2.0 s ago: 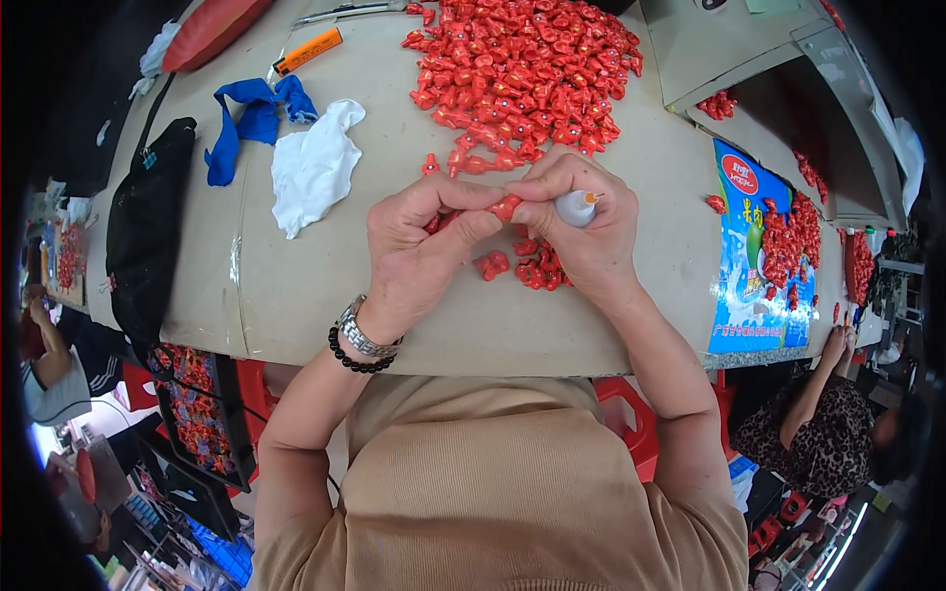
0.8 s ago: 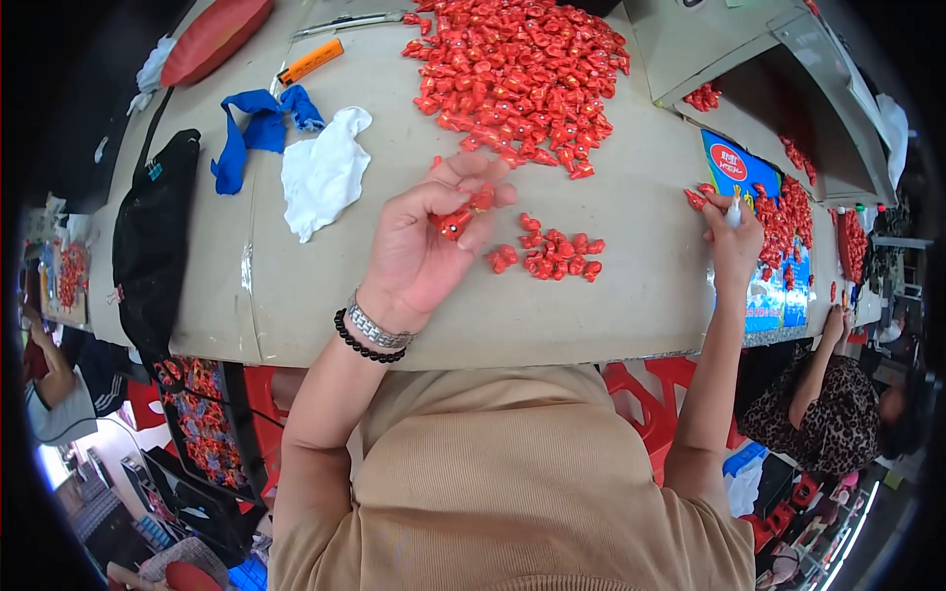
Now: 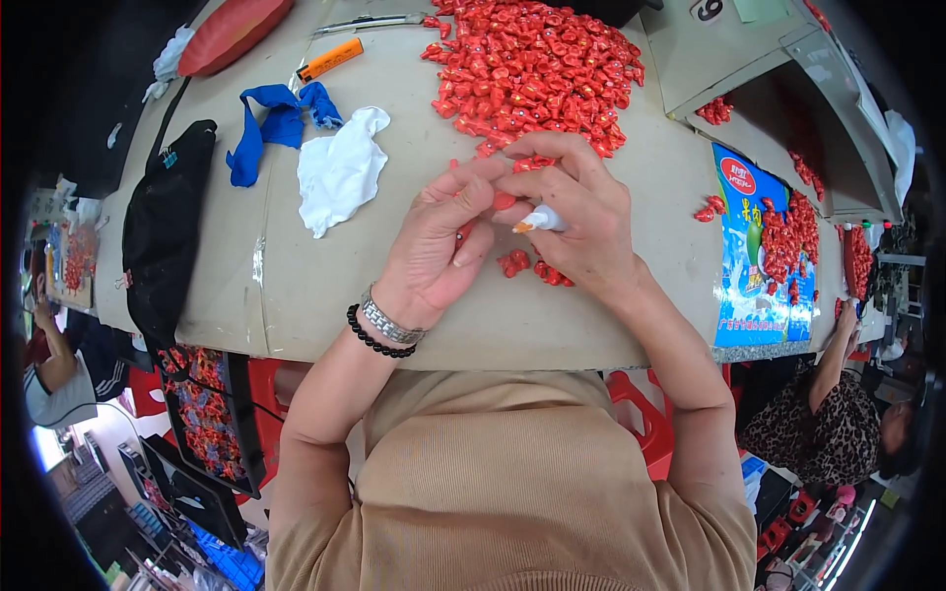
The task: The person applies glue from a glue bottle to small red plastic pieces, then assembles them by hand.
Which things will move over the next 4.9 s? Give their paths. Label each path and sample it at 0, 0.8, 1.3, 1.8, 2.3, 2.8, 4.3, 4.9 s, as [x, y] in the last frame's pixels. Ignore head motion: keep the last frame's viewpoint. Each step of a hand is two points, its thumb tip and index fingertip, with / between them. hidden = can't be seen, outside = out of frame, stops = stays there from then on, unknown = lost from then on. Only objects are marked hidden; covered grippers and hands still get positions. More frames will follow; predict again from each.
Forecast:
white glue bottle with orange tip: [545, 219] [591, 177] [573, 178] [566, 181] [565, 180] [567, 179] [570, 176] [563, 181]
red plastic body piece: [503, 201] [481, 169] [472, 167] [480, 169] [482, 170] [480, 168] [468, 163] [466, 164]
handful of red plastic pieces: [464, 232] [462, 224] [459, 221] [465, 222] [465, 223] [462, 222] [447, 231] [445, 231]
left hand: [480, 177]/[500, 164] [445, 162]/[484, 174] [447, 163]/[483, 159] [457, 164]/[491, 159] [456, 166]/[489, 163] [454, 164]/[485, 159] [456, 173]/[461, 146] [459, 175]/[456, 146]
right hand: [515, 207]/[508, 182] [573, 204]/[574, 141] [591, 191]/[588, 159] [576, 196]/[579, 165] [582, 192]/[576, 167] [596, 192]/[581, 164] [588, 190]/[578, 159] [583, 191]/[571, 162]

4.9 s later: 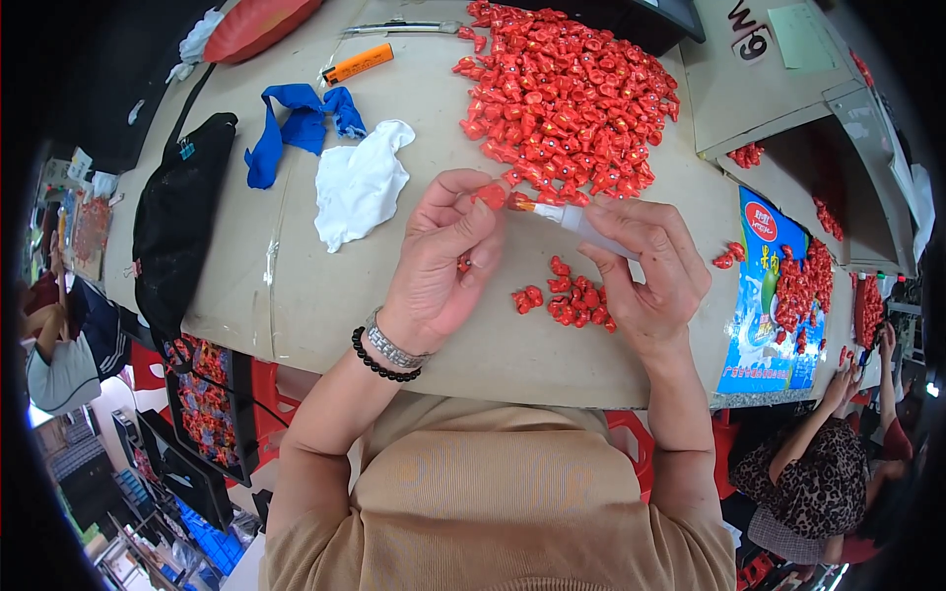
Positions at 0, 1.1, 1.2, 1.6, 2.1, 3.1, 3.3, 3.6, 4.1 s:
handful of red plastic pieces: [463, 264] [482, 255] [481, 255] [474, 255] [474, 255] [467, 251] stops
left hand: [482, 208]/[482, 176] [473, 194]/[504, 205] [473, 194]/[502, 205] [459, 191]/[497, 199] [457, 189]/[497, 198] [449, 189]/[490, 196] [454, 189]/[492, 191] [453, 191]/[487, 186] [458, 193]/[489, 184]
right hand: [607, 236]/[600, 210] [583, 243]/[604, 209] [583, 243]/[604, 209] [603, 237]/[609, 208] [605, 239]/[606, 207] [595, 239]/[605, 208] [582, 244]/[603, 211] stops

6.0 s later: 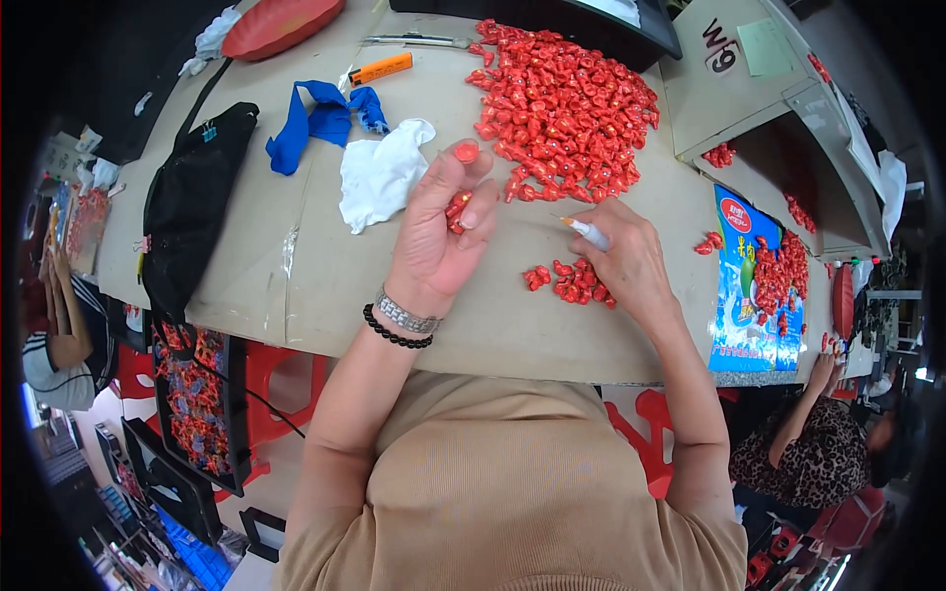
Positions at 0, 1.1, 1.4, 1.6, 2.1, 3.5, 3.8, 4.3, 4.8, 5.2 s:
white glue bottle with orange tip: [593, 235] [610, 188] [611, 192] [607, 197] [605, 211] [581, 214] [589, 228] [597, 220] [596, 239] [609, 219]
red plastic body piece: [466, 152] [533, 199] [537, 201] [540, 205] [544, 213] [522, 202] [528, 213] [535, 196] [537, 212] [541, 192]
small red plastic head piece: hidden [551, 196] [553, 197] [551, 198] [553, 209] hidden hidden [551, 201] [549, 216] [557, 195]
handful of red plastic pieces: [457, 213] hidden hidden hidden hidden hidden [502, 247] [485, 218] [487, 235] [497, 220]
left hand: [440, 152]/[467, 151] [524, 194]/[523, 205] [530, 199]/[526, 209] [530, 201]/[526, 211] [531, 203]/[524, 221] [517, 197]/[526, 204] [514, 197]/[529, 203] [529, 203]/[532, 187] [531, 217]/[534, 201] [542, 209]/[531, 165]
right hand: [583, 243]/[585, 223] [559, 189]/[568, 185] [557, 194]/[567, 189] [553, 199]/[563, 194] [550, 208]/[563, 204] [543, 209]/[553, 201] [545, 220]/[558, 206] [545, 217]/[562, 192] [545, 230]/[558, 209] [563, 208]/[575, 190]

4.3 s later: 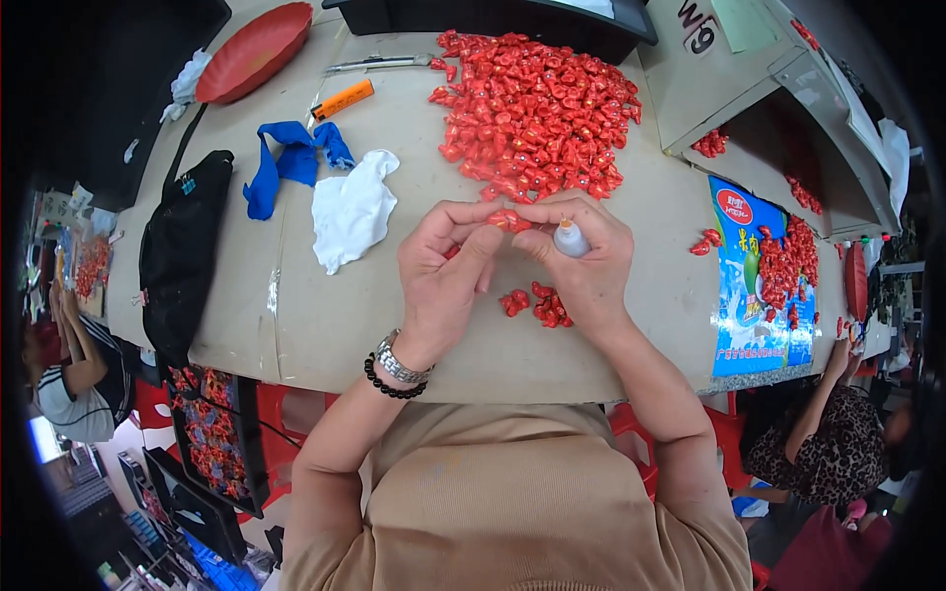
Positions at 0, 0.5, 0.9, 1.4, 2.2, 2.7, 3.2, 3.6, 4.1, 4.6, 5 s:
white glue bottle with orange tip: [571, 239] [570, 262] [582, 239] [719, 232] [605, 198] [600, 198] [618, 201] [609, 231] [587, 243] stops
red plastic body piece: [504, 220] [506, 238] [508, 217] [680, 229] [687, 244] stops
red plastic body piece: hidden hidden hidden [489, 230] [466, 225] [483, 233] [491, 229] [492, 233] stops
handful of red plastic pieces: [451, 251] [454, 269] [463, 253] [475, 261] [454, 271] [459, 271] [463, 271] [467, 273] [472, 274] stops
left hand: [495, 230]/[498, 212] [499, 245]/[500, 227] [509, 236]/[494, 188] [481, 246]/[493, 195] [436, 215]/[484, 227] [460, 218]/[490, 218] [466, 215]/[500, 214] [465, 211]/[497, 229] unknown
right hand: [516, 242]/[529, 214] [516, 256]/[524, 235] [531, 232]/[541, 212] [688, 231]/[687, 223] [589, 212]/[601, 173] [587, 208]/[599, 178] [612, 206]/[630, 184] [608, 235]/[623, 211] [580, 252]/[592, 231] [571, 260]/[587, 237] [572, 259]/[586, 237]

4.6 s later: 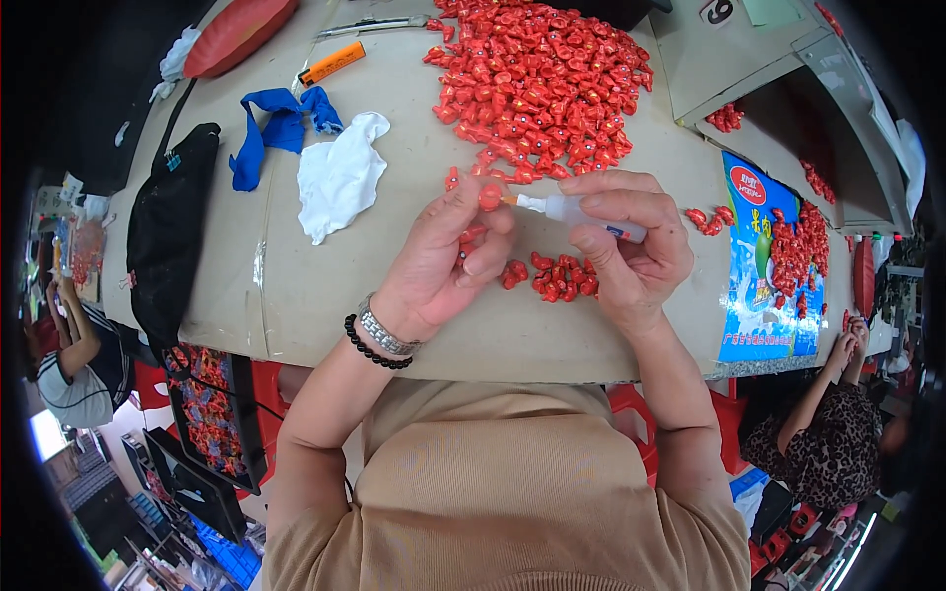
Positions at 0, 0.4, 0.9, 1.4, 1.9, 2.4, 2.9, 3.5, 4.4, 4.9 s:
white glue bottle with orange tip: [585, 214] [584, 212] [586, 207] [592, 206] [596, 205] [596, 203] [596, 204] [612, 198] [597, 197] [596, 200]
left hand: [456, 174]/[495, 198] [463, 174]/[496, 201] [462, 175]/[494, 202] [459, 176]/[495, 189] [462, 178]/[493, 183] [464, 181]/[491, 180] [474, 193]/[484, 172] [444, 168]/[486, 191] [442, 163]/[489, 210] [452, 167]/[497, 208]
right hand: [574, 227]/[592, 202] [574, 226]/[591, 202] [579, 222]/[595, 198] [586, 217]/[604, 196] [590, 215]/[609, 193] [590, 213]/[608, 191] [590, 213]/[610, 194] [613, 202]/[631, 179] [597, 197]/[609, 170] [594, 203]/[609, 175]

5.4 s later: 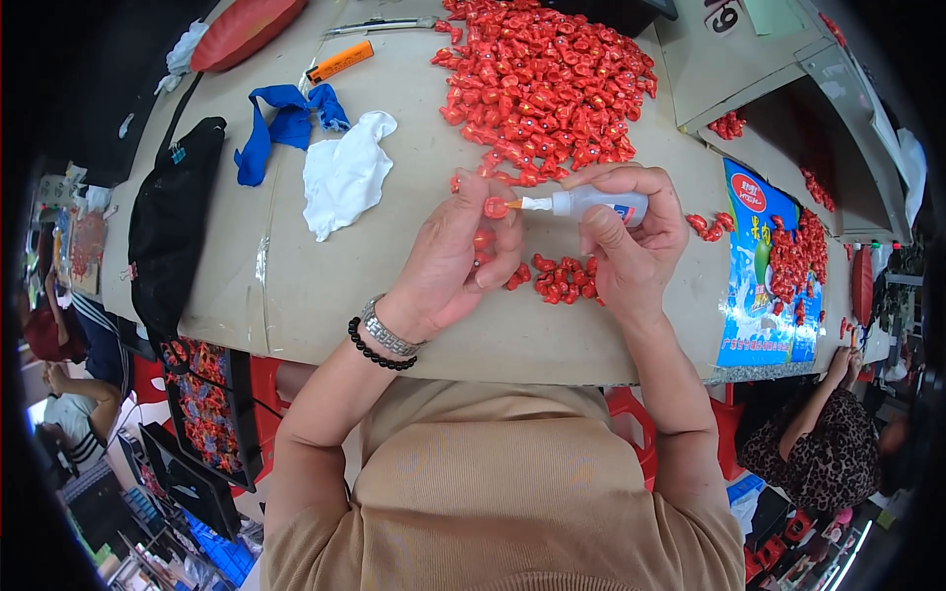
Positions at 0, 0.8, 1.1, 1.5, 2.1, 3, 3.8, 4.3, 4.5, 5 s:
white glue bottle with orange tip: [599, 205] [595, 206] [594, 207] [603, 203] [640, 207] [690, 214] [660, 256] [568, 169] [549, 177] [554, 200]
red plastic body piece: [497, 208] [489, 202] [490, 203] [489, 205] [492, 209] [462, 179] [469, 191] stops
handful of red plastic pieces: [483, 247] [479, 245] [480, 244] [480, 247] [483, 248] [458, 231] stops
small red plastic head piece: hidden hidden hidden hidden hidden hidden [629, 241] [525, 180] [509, 190] [515, 204]
left hand: [460, 167]/[505, 216] [453, 166]/[501, 209] [453, 166]/[501, 209] [453, 161]/[498, 217] [457, 164]/[497, 222] [428, 153]/[480, 193] [432, 163]/[479, 205] stops

